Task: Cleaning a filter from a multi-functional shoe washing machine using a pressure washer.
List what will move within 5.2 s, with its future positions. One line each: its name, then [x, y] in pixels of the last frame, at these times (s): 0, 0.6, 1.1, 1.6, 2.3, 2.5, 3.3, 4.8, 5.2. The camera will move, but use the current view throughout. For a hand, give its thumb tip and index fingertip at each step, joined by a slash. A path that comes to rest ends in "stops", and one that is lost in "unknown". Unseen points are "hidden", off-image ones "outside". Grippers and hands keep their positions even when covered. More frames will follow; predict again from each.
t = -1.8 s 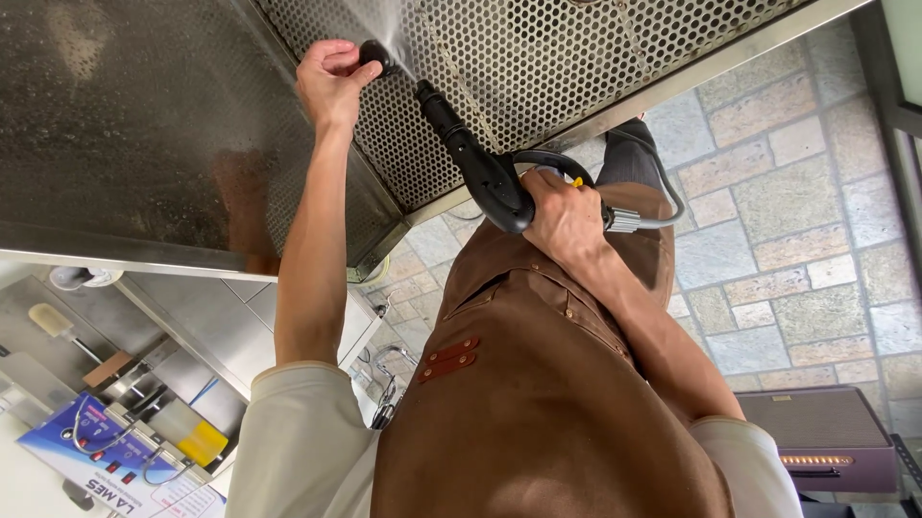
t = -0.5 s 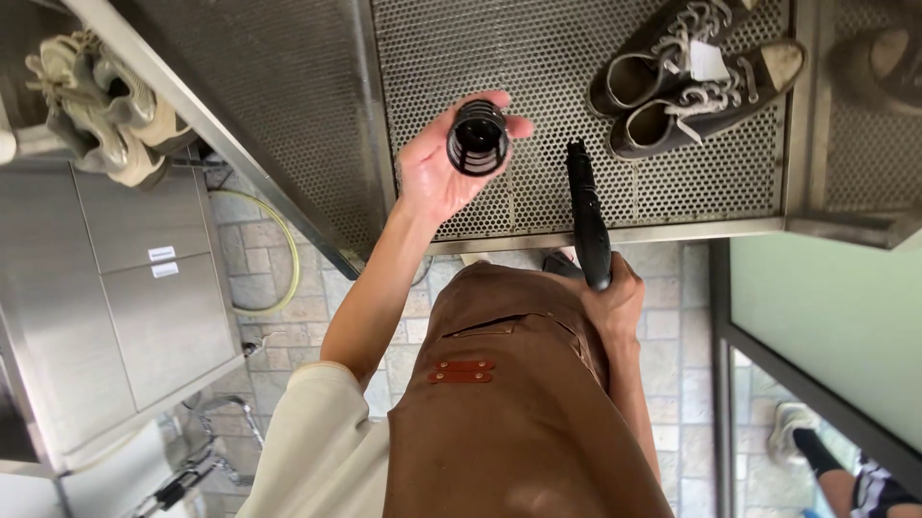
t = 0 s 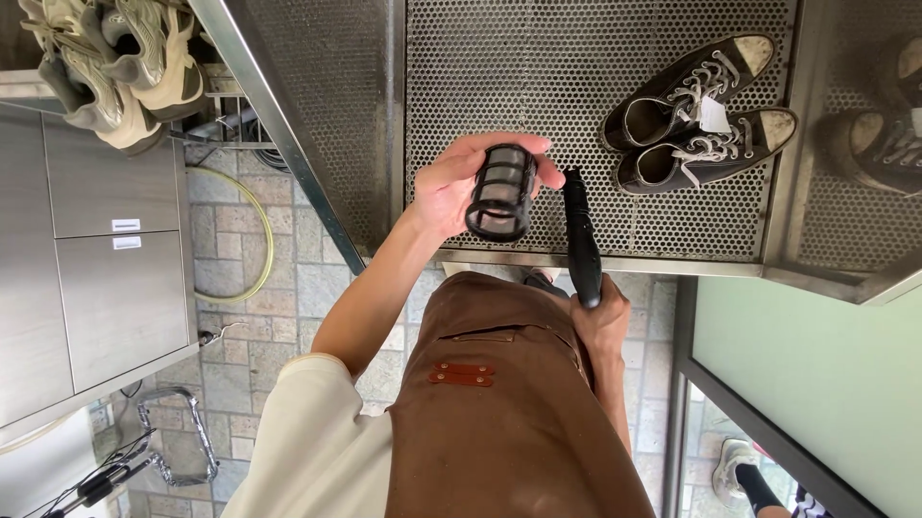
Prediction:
black pressure washer spray gun: [582, 245] [581, 243] [583, 243] [585, 246] [473, 317] [436, 341] [42, 340] outside outside
black cylindrical mesh filter: [501, 191] [469, 181] [455, 171] [432, 219] [342, 362] [205, 450] outside outside outside
left hand: [478, 156]/[542, 142] [440, 161]/[506, 146] [446, 156]/[492, 133] [427, 182]/[467, 185] [356, 378]/[337, 340] [210, 461]/[204, 432] outside outside outside

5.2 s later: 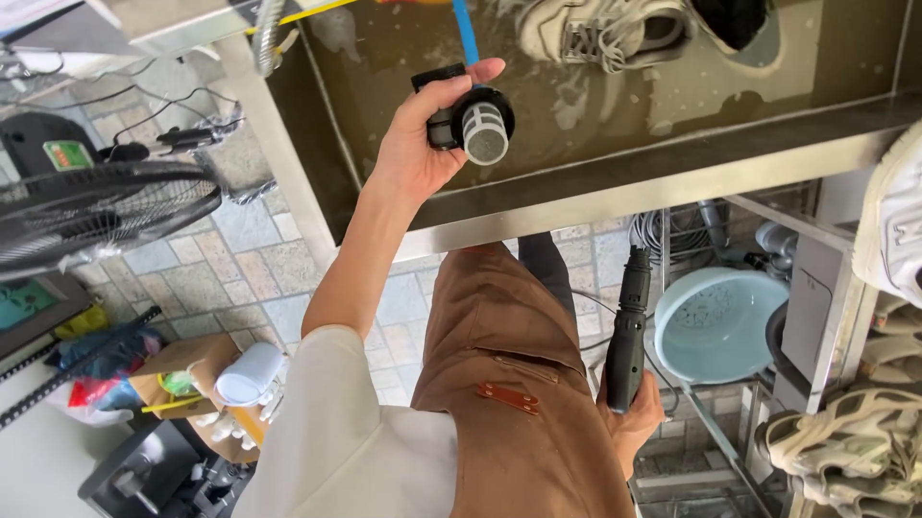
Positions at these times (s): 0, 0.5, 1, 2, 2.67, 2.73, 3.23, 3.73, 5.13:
black pressure washer spray gun: [628, 335] [604, 325] [597, 316] [590, 297] [592, 307] [593, 304] [598, 294] [625, 299] [583, 258]
black cylindrical mesh filter: [444, 122] [416, 125] [438, 102] [463, 80] [489, 117] [498, 121] hidden hidden hidden
small white mesh strainer with black cap on blue hose: [483, 128] [460, 125] [494, 164] [520, 136] [491, 99] [487, 93] [499, 114] [499, 114] [558, 82]
left hand: [461, 80]/[492, 69] [427, 78]/[462, 62] [474, 134]/[479, 95] [501, 104]/[502, 73] [514, 129]/[487, 102] [520, 139]/[494, 103] unknown
right hand: [611, 371]/[624, 377] [589, 368]/[604, 369] [580, 358]/[596, 360] [575, 340]/[593, 339] [574, 350]/[594, 349] [564, 348]/[590, 349] [590, 338]/[607, 324] [600, 335]/[624, 340] [579, 317]/[594, 312]

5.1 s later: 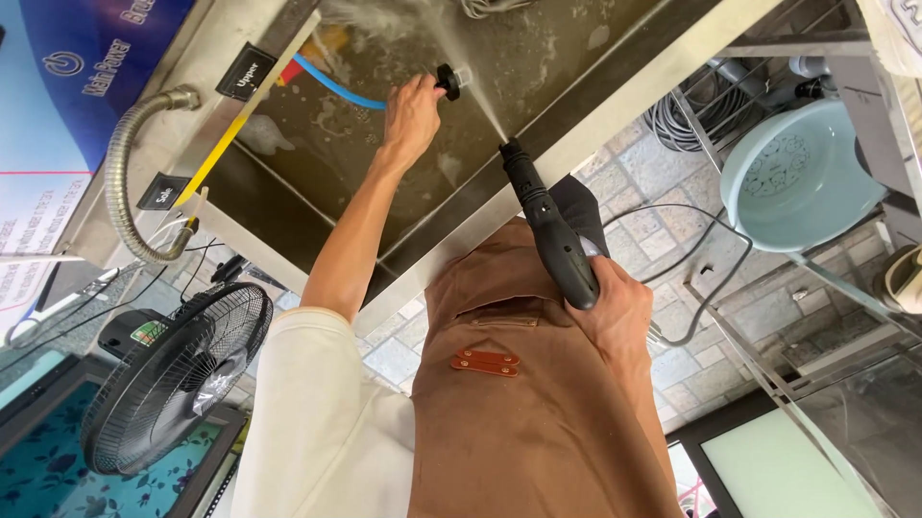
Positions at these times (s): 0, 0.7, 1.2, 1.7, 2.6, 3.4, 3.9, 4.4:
black pressure washer spray gun: [552, 230] [587, 247] [618, 298] [503, 264] [523, 266] [529, 254] [527, 256] [535, 251]
small white mesh strainer with black cap on blue hose: [452, 81] [458, 91] [440, 94] [422, 97] [443, 102] [472, 82] [475, 82] [491, 112]
left hand: [441, 90]/[433, 93] [435, 100]/[428, 90] [427, 118]/[421, 116] [411, 107]/[409, 106] [421, 104]/[421, 103] [453, 80]/[450, 90] [450, 83]/[450, 93] [463, 105]/[460, 100]
right hand: [574, 286]/[586, 275] [602, 305]/[618, 285] [630, 352]/[650, 332] [526, 317]/[532, 309] [549, 314]/[556, 300] [543, 308]/[556, 296] [544, 308]/[556, 299] [547, 302]/[559, 290]

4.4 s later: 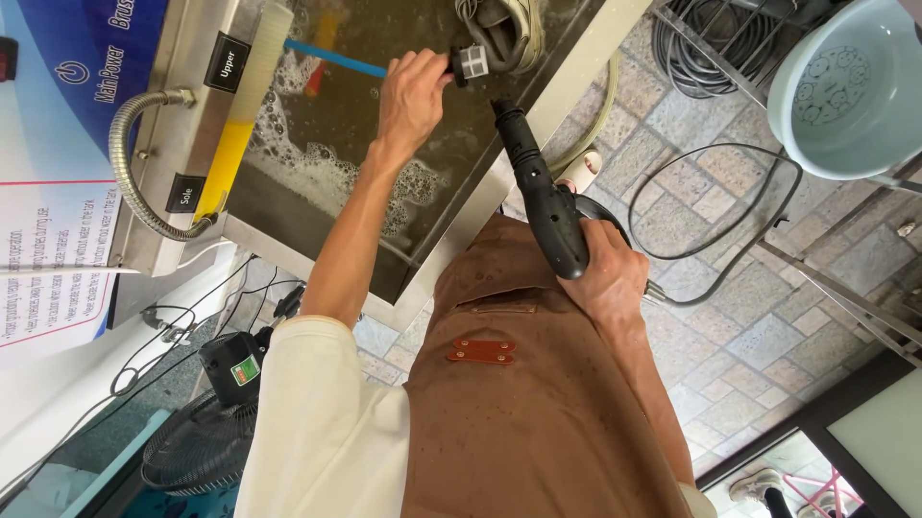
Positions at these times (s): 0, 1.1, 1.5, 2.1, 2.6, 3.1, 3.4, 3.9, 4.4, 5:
black pressure washer spray gun: [543, 194] [547, 209] [555, 200] [527, 204] [522, 212] [519, 205] [522, 209] [523, 210] [530, 208] [537, 218]
small white mesh strainer with black cap on blue hose: [467, 63] [469, 82] [440, 44] [429, 42] [446, 61] [443, 64] [421, 57] [424, 59] [400, 56] [448, 88]
left hand: [446, 73]/[443, 68] [448, 83]/[448, 73] [432, 59]/[428, 71] [415, 50]/[428, 61] [428, 70]/[438, 67] [427, 71]/[437, 80] [405, 65]/[412, 93] [405, 63]/[409, 93] [394, 71]/[400, 94] [428, 85]/[428, 100]
right hand: [568, 244]/[578, 228] [574, 259]/[582, 250] [577, 247]/[586, 233] [560, 253]/[567, 240] [556, 260]/[565, 238] [553, 252]/[561, 236] [557, 256]/[565, 244] [554, 258]/[563, 242] [565, 253]/[568, 238] [575, 266]/[577, 254]

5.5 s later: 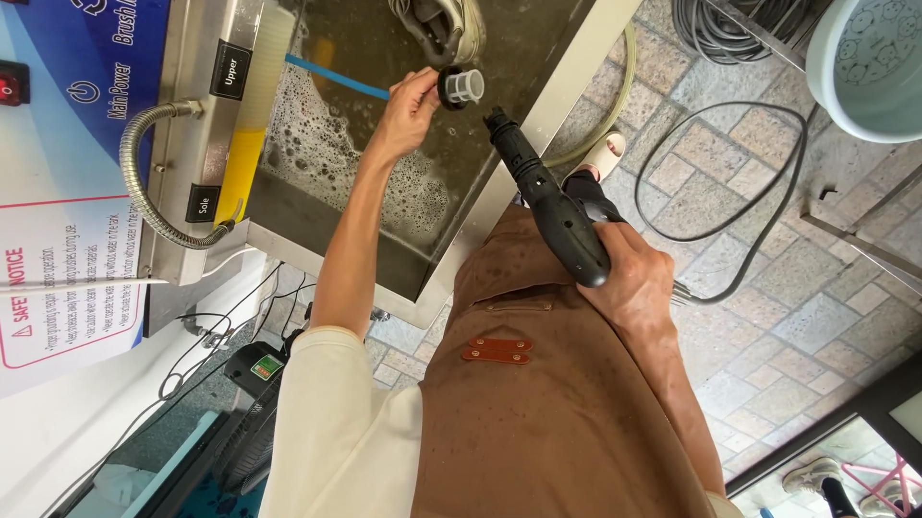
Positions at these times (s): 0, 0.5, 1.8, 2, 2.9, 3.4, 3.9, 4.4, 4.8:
black pressure washer spray gun: [552, 203] [543, 203] [545, 204] [557, 201] [560, 203] [552, 200] [551, 205] [553, 204] [576, 192]
small white mesh strainer with black cap on blue hose: [461, 88] [454, 81] [462, 64] [469, 72] [462, 65] [448, 53] [442, 61] [451, 82] [456, 98]
left hand: [441, 88]/[448, 94] [439, 82]/[445, 84] [446, 80]/[442, 76] [450, 82]/[447, 76] [442, 84]/[440, 73] [431, 68]/[434, 81] [427, 76]/[432, 82] [433, 91]/[433, 101] [436, 106]/[433, 100]
right hand: [593, 255]/[595, 235] [584, 250]/[587, 235] [583, 256]/[590, 243] [591, 255]/[597, 246] [593, 255]/[597, 234] [589, 251]/[592, 226] [590, 256]/[593, 239] [589, 257]/[595, 232] [603, 247]/[611, 225]

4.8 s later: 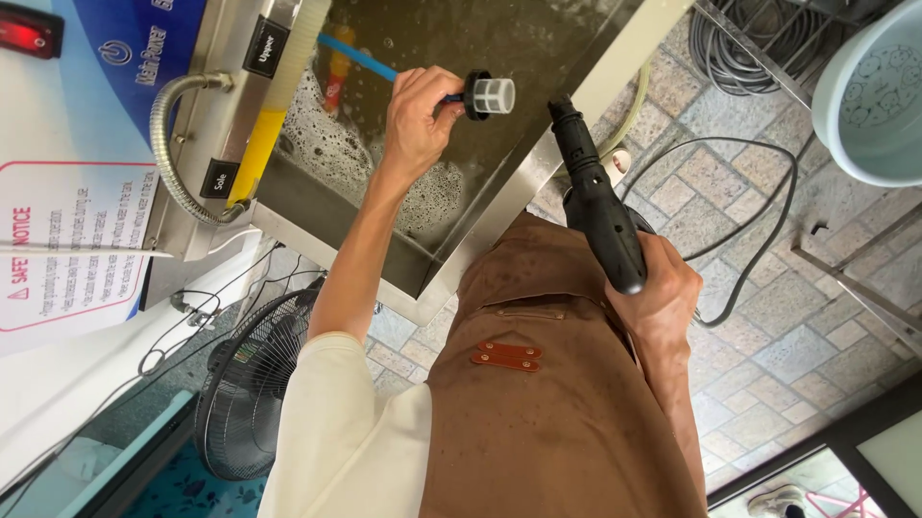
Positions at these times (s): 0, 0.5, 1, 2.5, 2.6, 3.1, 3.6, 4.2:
black pressure washer spray gun: [598, 201] [592, 217] [575, 235] [577, 218] stops
small white mesh strainer with black cap on blue hose: [488, 95] [473, 123] [464, 123] [468, 57] [471, 57] [475, 57] [479, 57] [462, 44]
left hand: [467, 102]/[465, 95] [446, 109]/[447, 105] [445, 105]/[451, 100] [454, 79]/[457, 82] [453, 75]/[456, 81] [456, 75]/[461, 80] [462, 71]/[468, 85] [445, 58]/[447, 90]
right hand: [619, 259]/[630, 237] [612, 273]/[625, 252] [591, 275]/[610, 260] [612, 265]/[619, 247] [610, 264]/[613, 250] [608, 272]/[610, 259] [611, 264]/[615, 249] [603, 268]/[608, 254]

